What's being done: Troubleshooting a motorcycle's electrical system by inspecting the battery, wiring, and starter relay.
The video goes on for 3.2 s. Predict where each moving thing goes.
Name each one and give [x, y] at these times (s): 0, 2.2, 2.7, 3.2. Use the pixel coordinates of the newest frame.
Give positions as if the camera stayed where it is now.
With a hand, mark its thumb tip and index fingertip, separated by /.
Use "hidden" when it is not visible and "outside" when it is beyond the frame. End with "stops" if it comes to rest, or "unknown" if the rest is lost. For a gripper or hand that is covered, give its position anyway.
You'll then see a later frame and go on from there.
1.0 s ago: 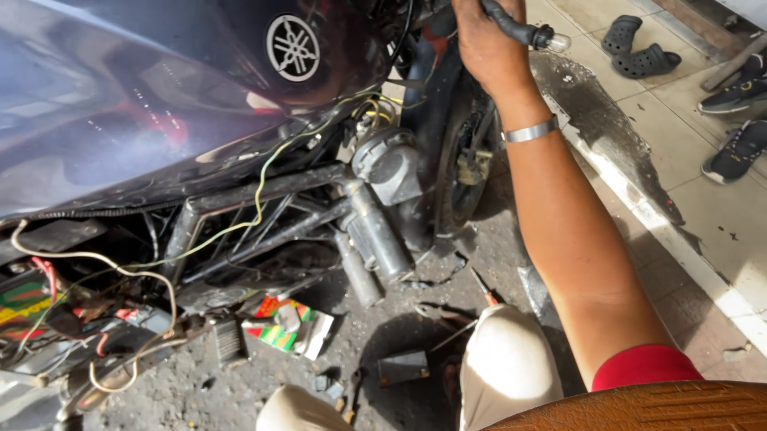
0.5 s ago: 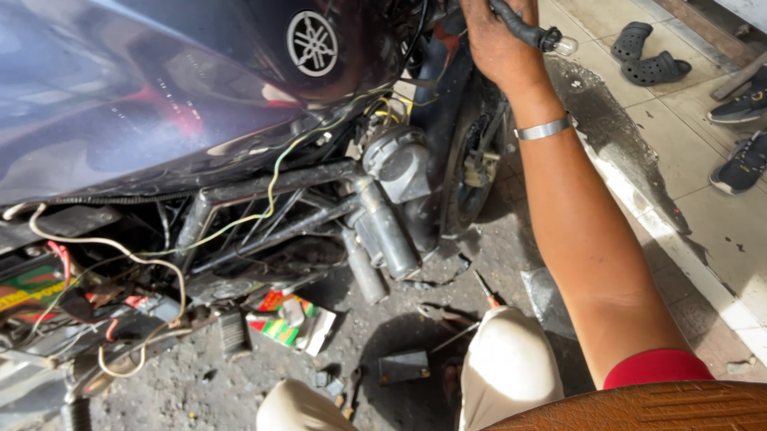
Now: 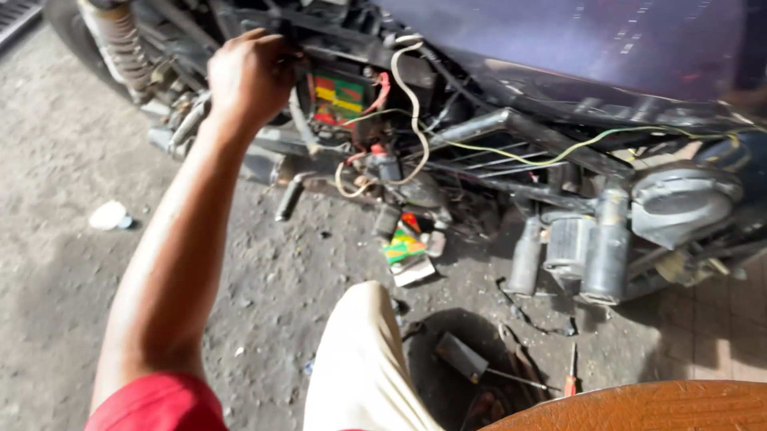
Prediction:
left hand: [293, 64]/[300, 52] [298, 183]/[298, 174] [301, 195]/[302, 186] [294, 193]/[300, 181]

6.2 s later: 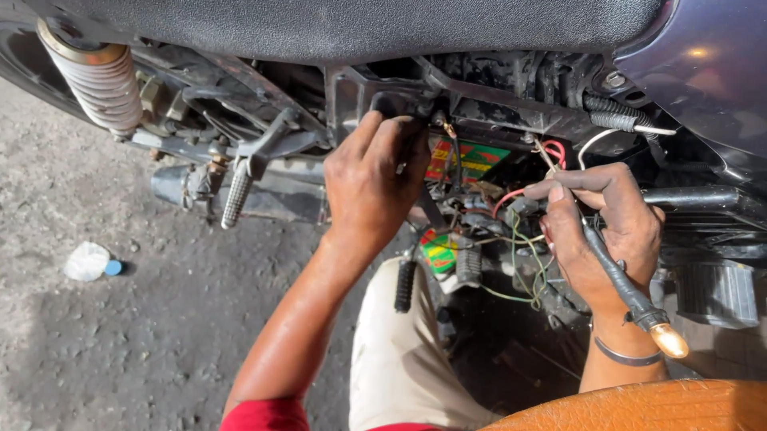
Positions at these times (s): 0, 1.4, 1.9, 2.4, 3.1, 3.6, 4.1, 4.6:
test light probe with bulb and thin wire lead: [621, 283] hidden hidden hidden outside outside outside outside
left hand: [419, 131]/[415, 132] [499, 170]/[498, 162] [556, 154]/[560, 136] [581, 152]/[591, 138] [510, 169]/[490, 159] [444, 145]/[429, 149] [433, 141]/[430, 145] [425, 139]/[424, 140]

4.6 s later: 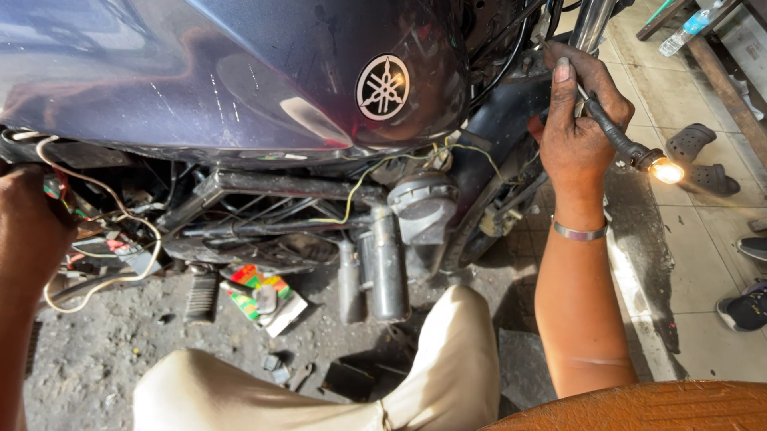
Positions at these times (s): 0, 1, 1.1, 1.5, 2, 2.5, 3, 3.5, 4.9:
test light probe with bulb and thin wire lead: [612, 132] [607, 156] [608, 156] [608, 150] [611, 133] [617, 131] [615, 131] [613, 130] [651, 104]
left hand: [57, 191]/[60, 191] [51, 200]/[55, 194] [56, 193]/[53, 196] [61, 189]/[52, 194] [63, 187]/[52, 189] [65, 185]/[55, 186] [64, 188]/[53, 190] [60, 195]/[54, 186] [53, 197]/[55, 169]
right hand: [567, 66]/[553, 49] [566, 84]/[555, 54] [567, 82]/[554, 53] [568, 78]/[558, 49] [568, 71]/[548, 54] [576, 68]/[556, 52] [576, 67]/[557, 49] [573, 68]/[559, 47] [587, 50]/[564, 41]

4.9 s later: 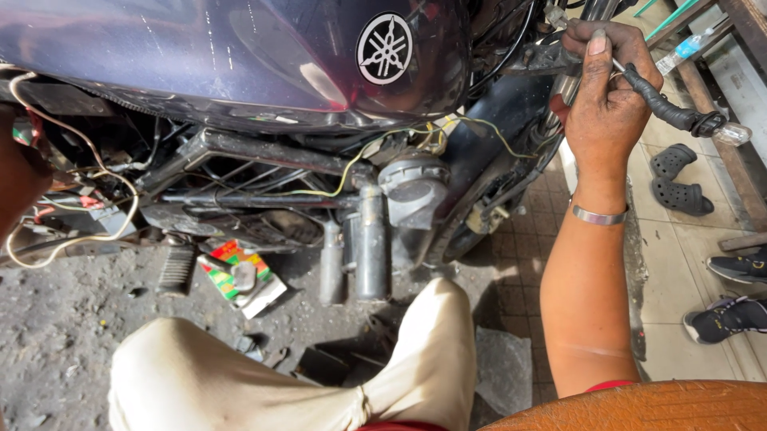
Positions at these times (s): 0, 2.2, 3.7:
left hand: [28, 154]/[32, 124] outside outside

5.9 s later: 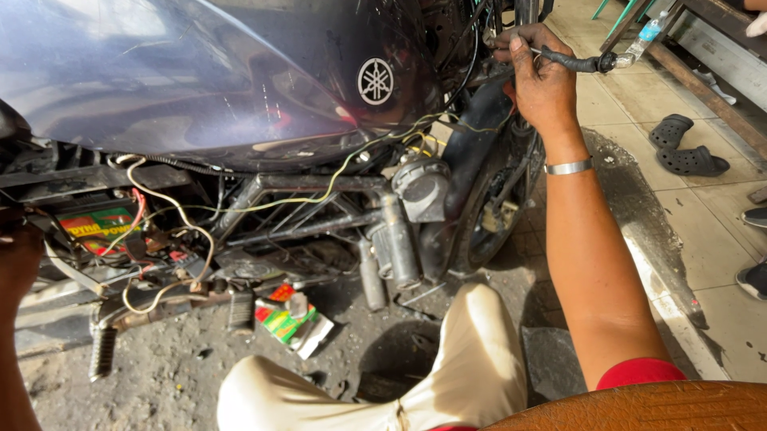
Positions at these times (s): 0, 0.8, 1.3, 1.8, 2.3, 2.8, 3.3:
test light probe with bulb and thin wire lead: [568, 61] [569, 58] [565, 64] [573, 111] [520, 321] [518, 314] [517, 306]
left hand: [27, 232]/[23, 221] [27, 232]/[23, 219] [25, 224]/[20, 220] [23, 240]/[20, 231] [339, 360]/[344, 356] [382, 399]/[384, 390] [384, 396]/[382, 386]
right hand: [514, 40]/[502, 41] [515, 38]/[501, 39] [517, 39]/[501, 38] [529, 67]/[519, 56] [502, 286]/[488, 279] [482, 281]/[470, 281] [496, 283]/[487, 277]

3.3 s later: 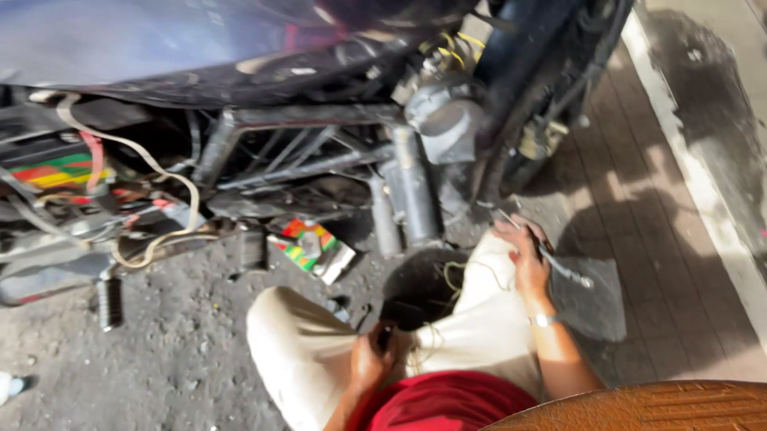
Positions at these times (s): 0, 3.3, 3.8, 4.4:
test light probe with bulb and thin wire lead: [546, 255] [551, 265] [559, 269] [583, 285]
right hand: [525, 229]/[514, 220] [531, 238]/[515, 234] [535, 239]/[517, 232] [556, 261]/[542, 236]

